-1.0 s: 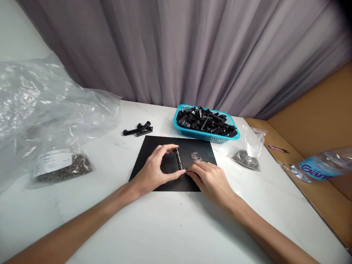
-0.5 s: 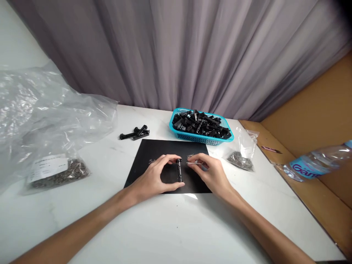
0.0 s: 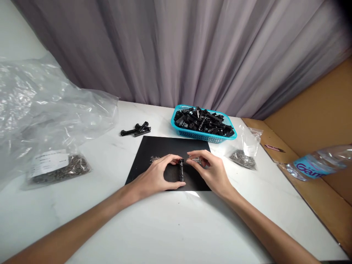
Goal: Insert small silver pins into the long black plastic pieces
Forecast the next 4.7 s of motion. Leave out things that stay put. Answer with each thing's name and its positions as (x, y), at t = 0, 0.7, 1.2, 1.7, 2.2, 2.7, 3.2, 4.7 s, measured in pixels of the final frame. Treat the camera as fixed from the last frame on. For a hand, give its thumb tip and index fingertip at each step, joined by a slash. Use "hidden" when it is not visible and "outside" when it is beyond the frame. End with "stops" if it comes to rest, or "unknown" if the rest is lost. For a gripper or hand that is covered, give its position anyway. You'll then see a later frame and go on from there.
right hand: (190, 161)/(187, 156) (185, 162)/(182, 164) (186, 162)/(183, 164) (187, 162)/(183, 165) (187, 163)/(184, 165) (187, 163)/(182, 164) (189, 159)/(185, 160) (185, 156)/(187, 161)

